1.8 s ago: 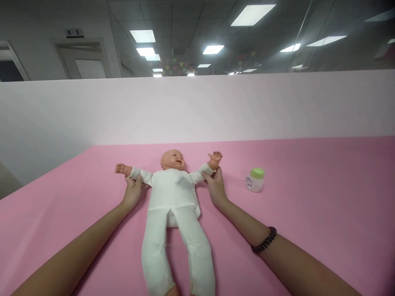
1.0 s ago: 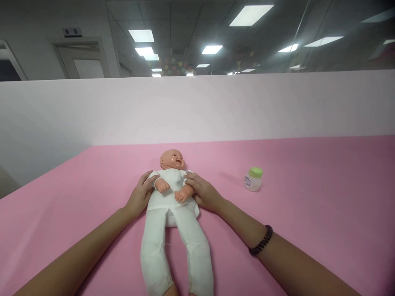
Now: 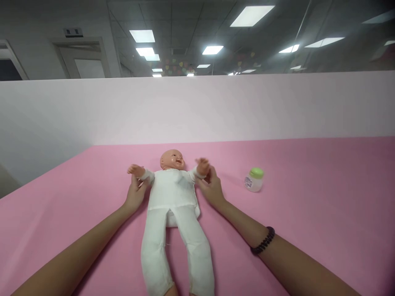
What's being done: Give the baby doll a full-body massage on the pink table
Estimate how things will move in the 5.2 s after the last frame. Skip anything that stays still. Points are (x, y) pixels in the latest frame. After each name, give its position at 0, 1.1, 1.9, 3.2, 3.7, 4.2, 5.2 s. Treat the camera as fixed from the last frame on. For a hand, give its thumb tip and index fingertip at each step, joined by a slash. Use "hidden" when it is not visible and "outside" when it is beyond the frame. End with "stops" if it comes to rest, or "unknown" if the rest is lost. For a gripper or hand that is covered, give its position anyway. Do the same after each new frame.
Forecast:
left hand: (148, 179)/(144, 170) (142, 175)/(136, 171) (135, 178)/(133, 176) unknown
right hand: (197, 178)/(200, 168) (201, 174)/(206, 166) (211, 170)/(218, 169) (211, 171)/(218, 167) (211, 172)/(219, 170) (222, 166)/(222, 163) (222, 172)/(225, 170)

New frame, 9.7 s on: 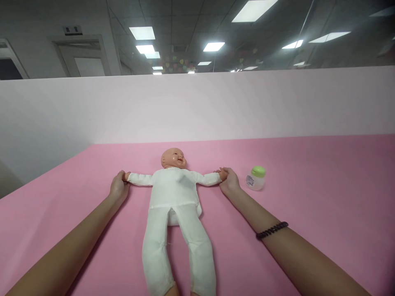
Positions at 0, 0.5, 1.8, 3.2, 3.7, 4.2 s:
left hand: (125, 172)/(126, 174) (126, 169)/(127, 172) (160, 159)/(155, 160) (156, 157)/(154, 159) (156, 155)/(153, 153) (140, 208)/(146, 208)
right hand: (222, 169)/(223, 168) (221, 168)/(222, 166) (190, 164)/(192, 163) (195, 153)/(196, 156) (194, 153)/(195, 154) (218, 205)/(213, 202)

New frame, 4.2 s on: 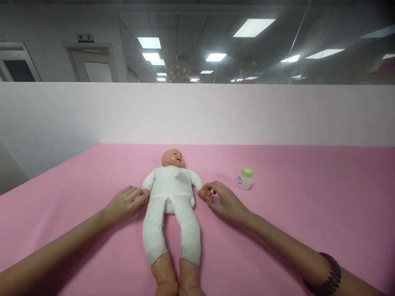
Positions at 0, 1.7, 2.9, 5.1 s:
left hand: (143, 198)/(148, 199) (128, 177)/(121, 173) unknown
right hand: (210, 198)/(206, 195) (214, 173)/(217, 173) (216, 172)/(219, 170) (186, 185)/(181, 175)

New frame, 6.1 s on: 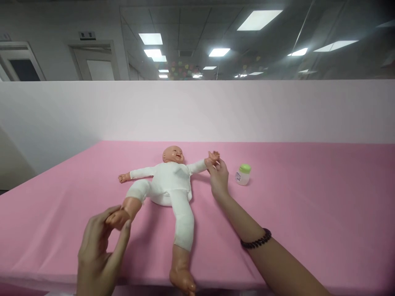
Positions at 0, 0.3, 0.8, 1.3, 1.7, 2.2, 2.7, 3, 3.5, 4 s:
left hand: (126, 225)/(121, 212) (164, 204)/(166, 196) (121, 231)/(112, 221) (122, 242)/(114, 230) (160, 197)/(161, 193) (131, 226)/(129, 215) unknown
right hand: (207, 162)/(211, 157) (181, 181)/(177, 173) (215, 161)/(216, 161) (216, 163)/(217, 162) (183, 177)/(179, 171) (208, 161)/(211, 157) (212, 163)/(214, 158) (182, 181)/(177, 175) (212, 161)/(214, 159) (209, 161)/(212, 156)

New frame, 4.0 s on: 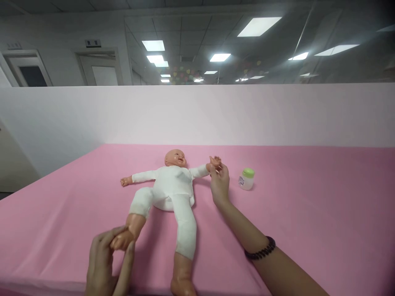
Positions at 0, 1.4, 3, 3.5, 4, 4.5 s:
left hand: (129, 244)/(126, 229) (125, 245)/(123, 232) (127, 223)/(128, 212) (133, 179)/(128, 177) (139, 166)/(137, 166) (152, 164)/(150, 159)
right hand: (212, 165)/(214, 160) (220, 167)/(220, 166) (214, 175)/(223, 168) (181, 271)/(194, 238) unknown

